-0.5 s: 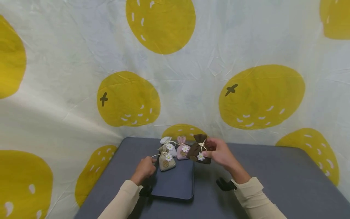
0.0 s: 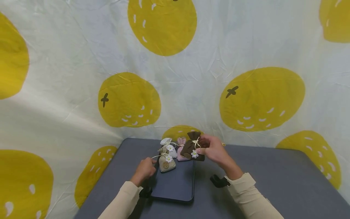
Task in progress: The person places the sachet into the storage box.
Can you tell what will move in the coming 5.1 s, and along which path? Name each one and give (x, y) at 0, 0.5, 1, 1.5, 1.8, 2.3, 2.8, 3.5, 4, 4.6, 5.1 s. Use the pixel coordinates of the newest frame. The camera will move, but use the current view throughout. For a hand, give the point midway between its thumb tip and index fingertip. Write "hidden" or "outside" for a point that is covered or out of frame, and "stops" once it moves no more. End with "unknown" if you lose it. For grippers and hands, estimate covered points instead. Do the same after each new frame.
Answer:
dark brown sachet: (193, 148) (187, 155) (179, 156) (178, 156) (178, 157) (180, 157) (183, 163) (183, 169) stops
right hand: (200, 147) (195, 148) (192, 150) (190, 151) (190, 153) (189, 156) (188, 161) (209, 152) (224, 153) (225, 155) (220, 154)

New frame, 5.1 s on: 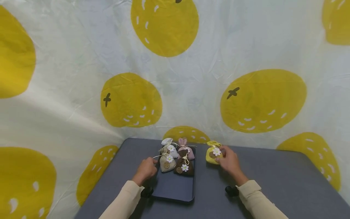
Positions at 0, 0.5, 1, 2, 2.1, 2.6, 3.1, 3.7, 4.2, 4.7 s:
yellow sachet: (214, 154) (207, 156) (204, 156) (192, 158) (191, 158) (184, 159) (177, 162) (171, 169) (169, 179) (170, 179)
right hand: (221, 155) (215, 157) (211, 157) (200, 160) (199, 160) (193, 162) (186, 165) (179, 173) (178, 182) (182, 180)

